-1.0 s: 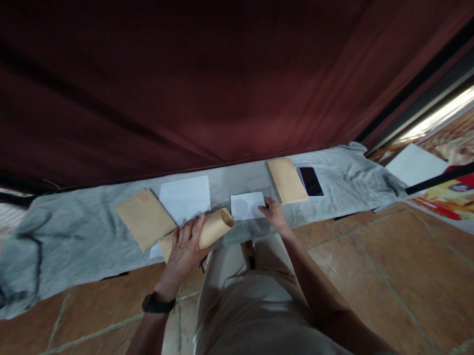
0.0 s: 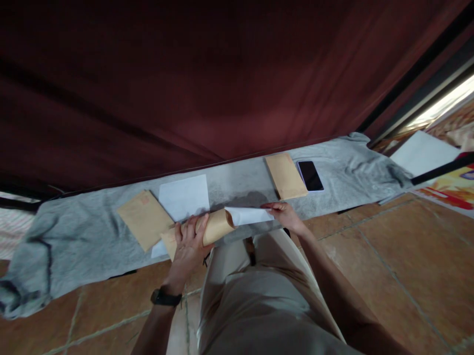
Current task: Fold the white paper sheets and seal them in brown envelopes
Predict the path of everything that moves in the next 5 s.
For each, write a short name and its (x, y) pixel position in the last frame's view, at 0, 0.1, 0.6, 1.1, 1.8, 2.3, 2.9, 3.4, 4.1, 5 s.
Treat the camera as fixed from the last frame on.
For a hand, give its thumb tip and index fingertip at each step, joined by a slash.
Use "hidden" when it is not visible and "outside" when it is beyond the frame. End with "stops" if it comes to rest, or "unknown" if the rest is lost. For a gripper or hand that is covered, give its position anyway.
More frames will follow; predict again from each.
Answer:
brown envelope: (200, 230) (198, 228) (201, 228) (211, 226) (223, 224) (240, 186) (240, 188) stops
left hand: (210, 239)/(206, 216) (210, 238)/(206, 216) (213, 237)/(207, 215) (220, 235)/(214, 213) (229, 233)/(227, 211) (241, 218)/(224, 201) (253, 212)/(246, 206) (240, 214)/(233, 201) (242, 217)/(242, 204) (238, 220)/(246, 214)
right hand: (266, 210)/(262, 212) (266, 208)/(263, 209) (267, 214)/(262, 214) (257, 215)/(260, 223) (250, 222)/(252, 232) (258, 199)/(257, 207) (254, 202)/(254, 208) unknown

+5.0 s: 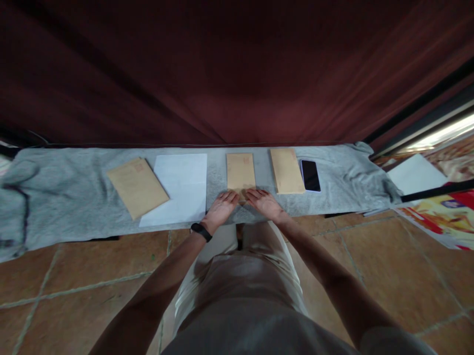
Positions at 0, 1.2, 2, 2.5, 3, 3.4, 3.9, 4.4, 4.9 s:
left hand: (232, 205)/(241, 201) (238, 204)/(241, 201) (237, 204)/(241, 199) (241, 216)/(243, 203) (239, 214)/(240, 200) (246, 199)/(246, 187) (241, 174)/(235, 162) (254, 179)/(255, 170) (249, 182)/(249, 171)
right hand: (248, 203)/(242, 196) (249, 202)/(244, 199) (249, 199)/(246, 198) (239, 207)/(235, 198) (243, 212)/(243, 198) stops

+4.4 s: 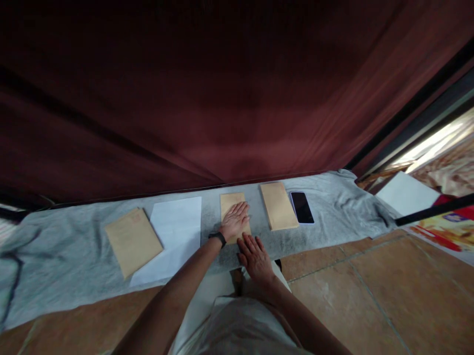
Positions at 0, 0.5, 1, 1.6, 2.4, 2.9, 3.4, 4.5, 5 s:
brown envelope: (235, 217) (235, 217) (235, 217) (234, 216) (258, 208) (237, 224) (232, 224) stops
left hand: (248, 218)/(249, 208) (243, 221)/(243, 209) (233, 210)/(231, 200) (229, 243)/(221, 232) (241, 236)/(240, 232) (236, 243)/(233, 246) (227, 246)/(223, 247) (242, 223)/(241, 210) (242, 217)/(241, 205)
right hand: (240, 255)/(238, 241) (242, 255)/(238, 240) (242, 254)/(238, 241) (243, 254)/(239, 240) (254, 230)/(251, 238) (240, 246)/(237, 251) (239, 263)/(233, 250) stops

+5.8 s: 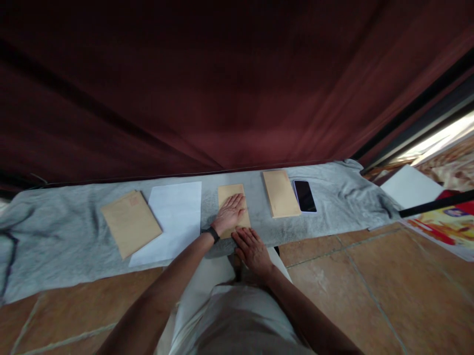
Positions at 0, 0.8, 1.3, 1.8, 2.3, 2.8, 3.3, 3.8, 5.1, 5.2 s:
brown envelope: (233, 209) (233, 209) (233, 209) (233, 209) (233, 210) (234, 209) (248, 199) (237, 217) (242, 209) (238, 213)
left hand: (243, 210)/(244, 198) (233, 257)/(229, 237) (240, 254)/(240, 236) (228, 245)/(227, 232) (227, 230)/(226, 228) (236, 230)/(233, 232) (247, 234)/(245, 228) (243, 243)/(240, 241) (244, 240)/(242, 235) (240, 236)/(238, 230)
right hand: (237, 250)/(232, 235) (245, 249)/(242, 233) (243, 248)/(238, 234) (252, 247)/(248, 232) (253, 245)/(247, 231) (247, 237)/(241, 225) (260, 226)/(259, 231) (257, 231)/(259, 236) (251, 237)/(251, 240) (251, 238)/(252, 243)

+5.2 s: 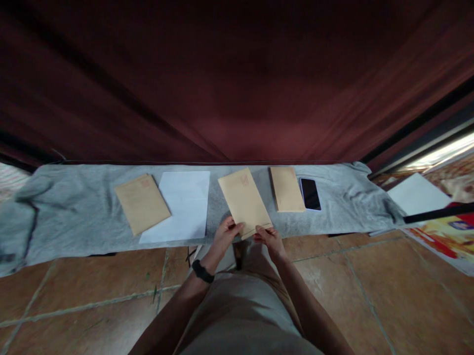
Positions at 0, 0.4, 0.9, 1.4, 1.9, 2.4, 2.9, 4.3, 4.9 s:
brown envelope: (245, 202) (243, 217) (240, 216) (245, 207) (254, 202) (253, 199) (251, 199) (252, 199) (259, 196)
left hand: (246, 224)/(244, 219) (219, 203)/(217, 206) (230, 211)/(226, 206) (236, 213)/(232, 211) (254, 240)/(264, 227) (249, 232)/(257, 220) (247, 231)/(254, 221) (241, 223)/(242, 213) (259, 218)/(255, 206)
right hand: (257, 227)/(256, 233) (262, 236)/(262, 242) (262, 233)/(261, 239) (261, 229)/(263, 234) unknown

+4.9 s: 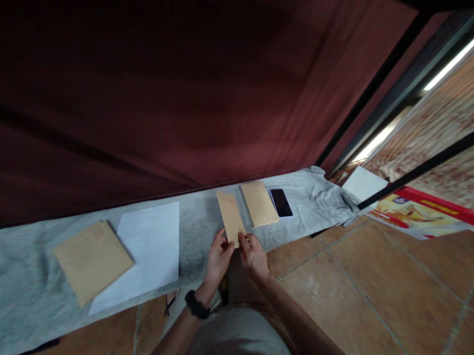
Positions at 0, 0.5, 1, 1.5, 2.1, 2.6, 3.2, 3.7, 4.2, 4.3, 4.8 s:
brown envelope: (231, 218) (248, 207) (260, 201) stops
left hand: (234, 241)/(229, 229) (251, 234)/(247, 229) (258, 221)/(256, 217) (258, 219)/(255, 215) (255, 220)/(250, 213) (254, 220)/(252, 213) (256, 228)/(257, 217) unknown
right hand: (244, 249)/(239, 233) (257, 230)/(255, 235) (276, 219)/(277, 221) (279, 220)/(280, 218) (278, 221)/(277, 217) (277, 220)/(277, 216) (277, 219)/(275, 216) (274, 203)/(274, 201) (263, 196)/(264, 199) (262, 196)/(263, 199) (274, 204)/(272, 200)

